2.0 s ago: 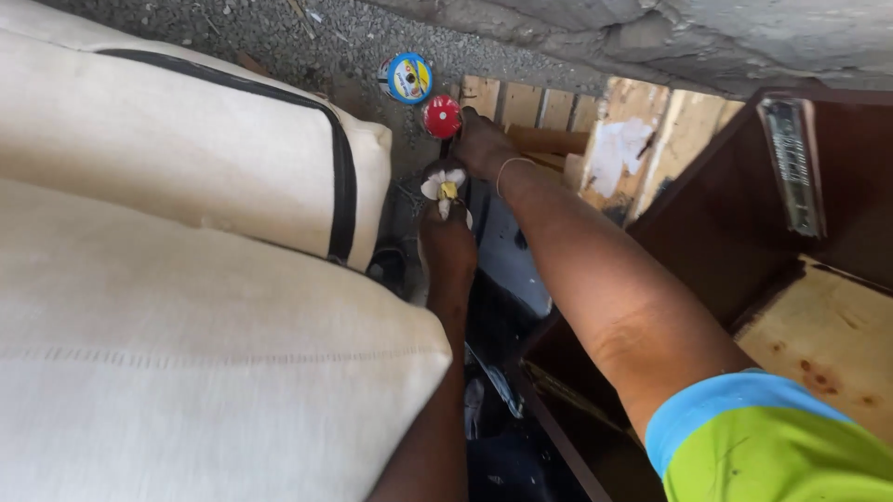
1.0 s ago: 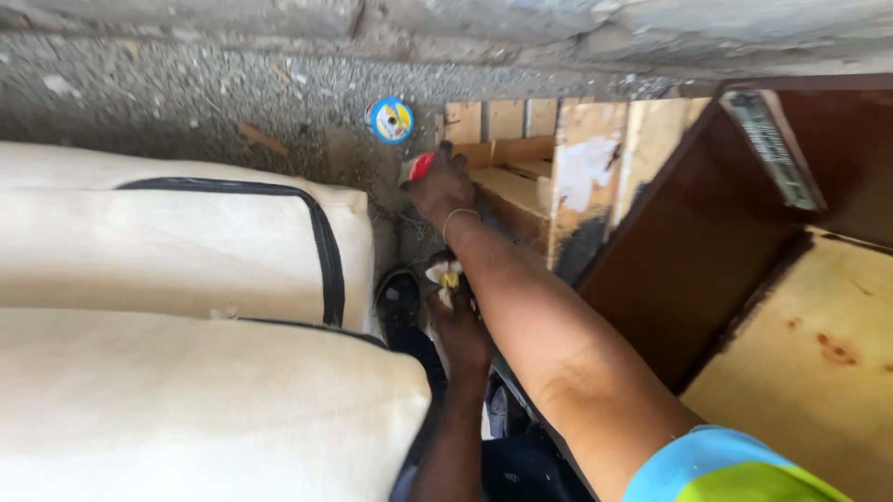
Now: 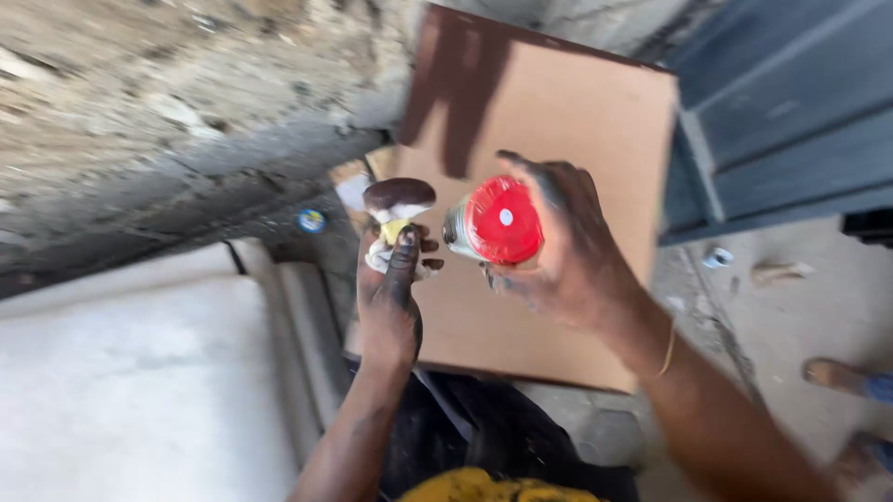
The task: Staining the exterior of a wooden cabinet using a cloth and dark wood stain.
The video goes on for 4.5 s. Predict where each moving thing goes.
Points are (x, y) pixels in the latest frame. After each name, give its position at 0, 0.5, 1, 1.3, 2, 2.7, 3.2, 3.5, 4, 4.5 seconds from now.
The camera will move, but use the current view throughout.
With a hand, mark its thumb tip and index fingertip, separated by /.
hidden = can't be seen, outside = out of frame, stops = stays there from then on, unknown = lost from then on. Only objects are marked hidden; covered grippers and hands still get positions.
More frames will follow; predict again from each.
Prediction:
jar with red lid: (497, 222) (705, 379) (738, 375) (687, 360) (696, 294) (738, 392) stops
stain-soaked cloth pad: (396, 219) (764, 351) (807, 340) (720, 335) (693, 303) (671, 305) (644, 272) (655, 263) (662, 280) (686, 335)
green plastic jug: hidden (710, 219) (710, 219) (710, 219) (710, 219) (710, 219) (710, 219) (691, 226) (701, 253) (734, 337)
left hand: (408, 240)/(410, 222) (773, 373)/(746, 364) (813, 350)/(795, 352) (719, 343)/(714, 341) (699, 308)/(683, 310) (670, 309)/(667, 310) (647, 274)/(638, 275) (657, 269)/(651, 269) (662, 284)/(656, 285) (689, 342)/(680, 341)
right hand: (491, 269)/(505, 159) (738, 422)/(821, 379) (781, 378)/(810, 370) (717, 358)/(737, 360) (701, 298)/(723, 294) (684, 316)/(694, 309) (658, 283)/(664, 280) (659, 251)/(667, 244) (674, 272)/(669, 276) (704, 350)/(706, 353)

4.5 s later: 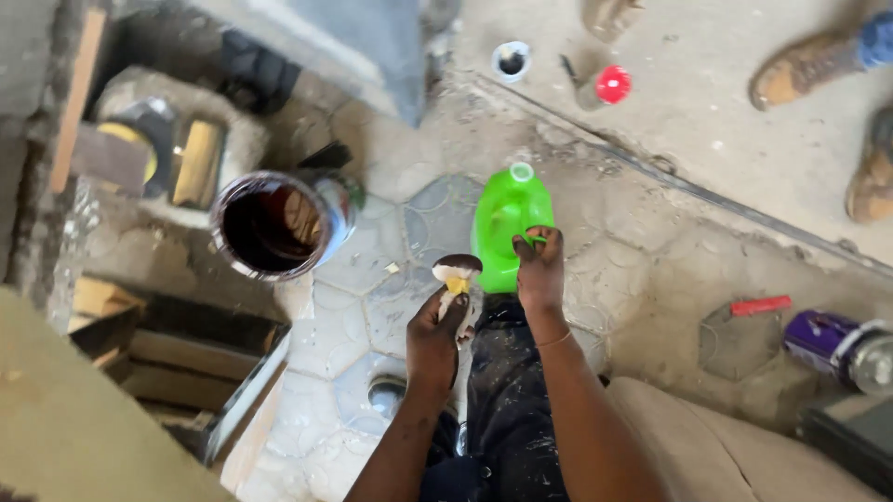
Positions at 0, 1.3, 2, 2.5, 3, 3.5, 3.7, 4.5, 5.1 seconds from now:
stain-soaked cloth pad: (456, 278) (523, 267) (384, 454) (331, 380) (291, 311) (288, 269) (286, 268) (306, 287) (293, 318)
green plastic jug: (512, 230) (707, 205) (707, 205) (707, 205) (707, 205) (707, 205) (707, 205) hidden hidden
left hand: (460, 297)/(459, 289) (527, 292)/(505, 278) outside (309, 468)/(314, 437) (312, 406)/(302, 384) (333, 409)/(329, 382) (338, 407)/(334, 382) (322, 416)/(324, 391) (326, 424)/(327, 397)
right hand: (522, 236)/(531, 234) (538, 280)/(522, 290) (394, 473)/(398, 425) (335, 367)/(327, 370) (284, 316)/(289, 293) (288, 270)/(291, 259) (287, 267)/(287, 260) (292, 272)/(296, 273) (276, 312)/(276, 309)

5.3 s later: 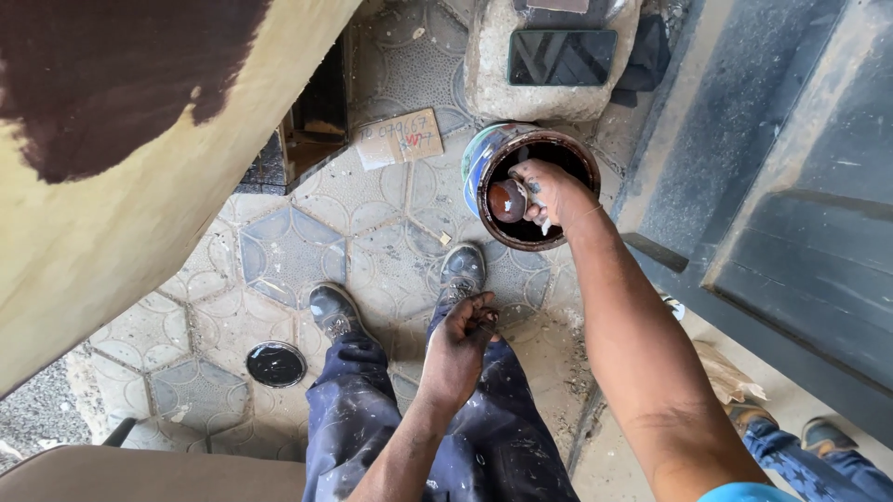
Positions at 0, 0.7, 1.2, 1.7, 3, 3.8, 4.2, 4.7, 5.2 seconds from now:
stain-soaked cloth pad: (513, 201) (496, 220) (354, 293) (160, 84) (212, 109) outside hidden (192, 129) (170, 7)
left hand: (493, 319)/(495, 299) (423, 361)/(436, 333) (253, 403)/(281, 394) (118, 329)/(123, 286) (40, 256)/(108, 275) (82, 233)/(142, 303) (90, 226)/(150, 278) (130, 203)/(162, 236) (202, 190)/(212, 202)
right hand: (508, 183)/(523, 187) (493, 185)/(505, 209) (384, 267)/(348, 270) (210, 115)/(160, 73) (213, 114)/(191, 112) outside unknown

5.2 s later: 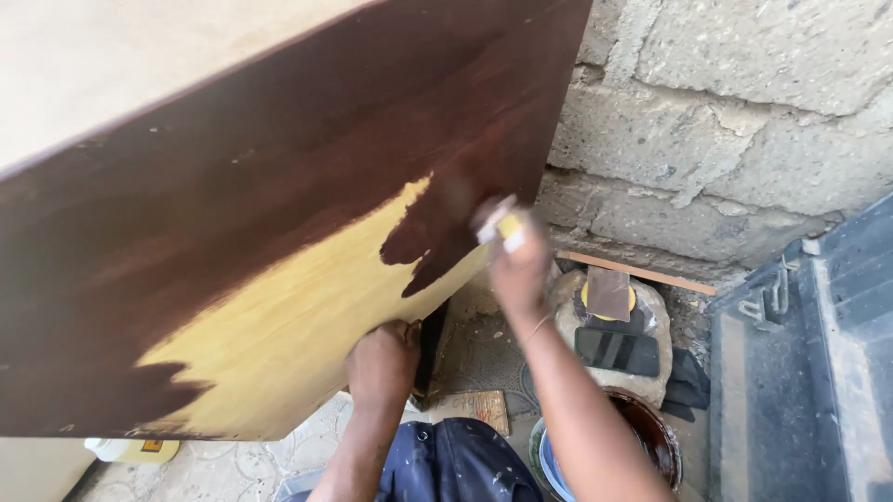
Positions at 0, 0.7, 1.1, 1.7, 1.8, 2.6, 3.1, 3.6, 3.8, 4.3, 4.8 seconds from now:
stain-soaked cloth pad: (497, 222) (488, 254) (448, 330) (595, 421) (593, 415) (603, 428) (605, 439) (600, 442) (607, 435) (585, 386) (481, 283)
left hand: (410, 329)/(403, 344) (408, 335)/(408, 345) (413, 340)/(415, 338) (551, 423)/(553, 423) (557, 433)/(562, 421) (544, 426)/(543, 434) (544, 429)/(539, 435) (542, 432)/(539, 437) (546, 440)/(542, 439) (518, 413)/(530, 412) (433, 321)/(441, 335)
right hand: (495, 233)/(500, 217) (478, 253)/(484, 247) (442, 332)/(448, 323) (595, 419)/(597, 407) (601, 417)/(595, 403) (608, 411)/(607, 413) (595, 427)/(596, 431) (585, 423)/(591, 427) (593, 418)/(599, 425) (602, 369)/(584, 362) (480, 279)/(491, 276)

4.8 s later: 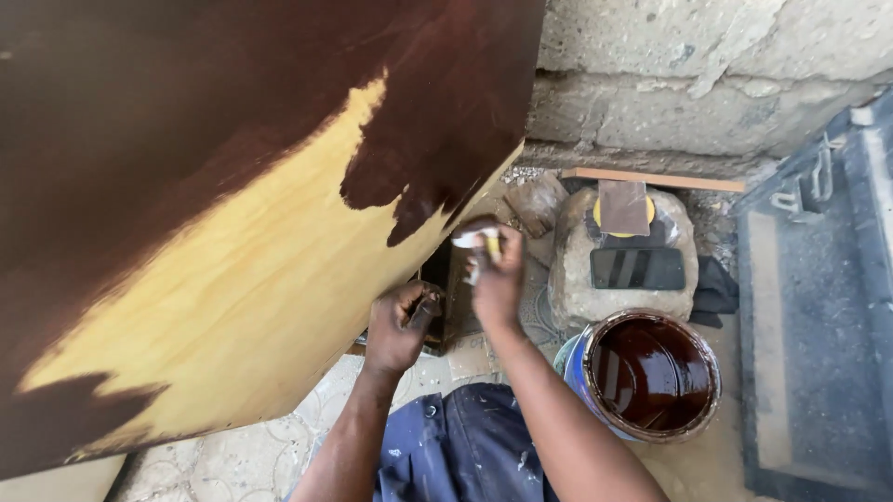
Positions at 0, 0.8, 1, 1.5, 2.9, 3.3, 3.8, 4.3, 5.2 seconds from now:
stain-soaked cloth pad: (477, 240) (505, 190) (533, 163) (528, 157) (447, 251) (442, 248) (466, 202) (505, 313) (510, 334)
left hand: (428, 293)/(440, 308) (428, 302)/(443, 315) (429, 304)/(444, 319) (424, 302)/(442, 328) (423, 311)/(423, 339) (422, 309)/(422, 337) (427, 321)/(422, 339) (425, 321)/(419, 329) (475, 379)/(467, 372)
right hand: (476, 235)/(488, 230) (503, 182)/(503, 182) (536, 160)/(544, 160) (531, 150)/(535, 154) (443, 250)/(451, 244) (438, 242)/(446, 246) (467, 193)/(472, 196) (518, 283)/(499, 298) (520, 322)/(520, 312)

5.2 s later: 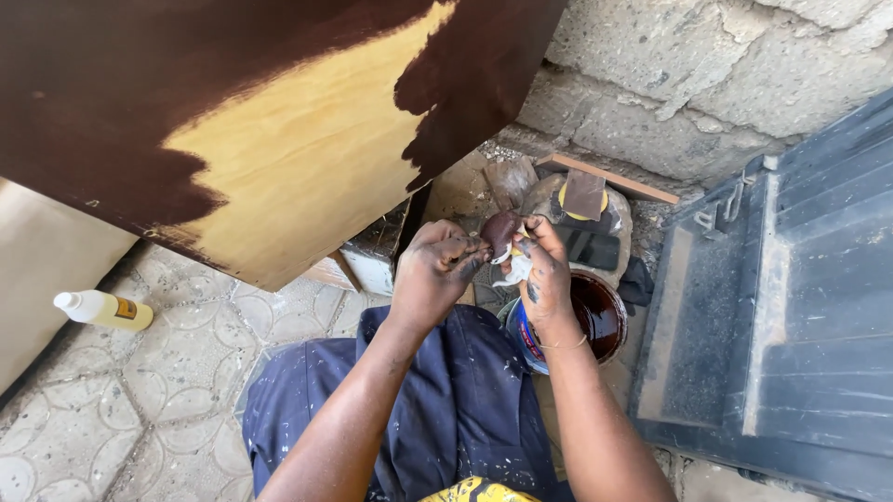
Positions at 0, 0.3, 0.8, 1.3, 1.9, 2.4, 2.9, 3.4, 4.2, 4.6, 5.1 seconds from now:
stain-soaked cloth pad: (507, 243) (519, 243) (549, 312) (540, 313) (555, 322) (561, 331) (536, 263) (414, 160) (433, 67) (182, 230) outside
left hand: (483, 251)/(478, 247) (457, 237)/(452, 246) (495, 298)/(503, 295) (502, 324)/(511, 319) (510, 320)/(515, 320) (512, 324)/(524, 324) (450, 256)/(457, 247) outside outside outside unknown
right hand: (518, 234)/(520, 228) (532, 231)/(535, 228) (547, 317)/(551, 303) (550, 312)/(542, 307) (559, 310)/(560, 316) (560, 314)/(562, 322) (554, 261)/(528, 241) (439, 157)/(430, 136) (432, 85)/(447, 46) (159, 231)/(142, 202) outside

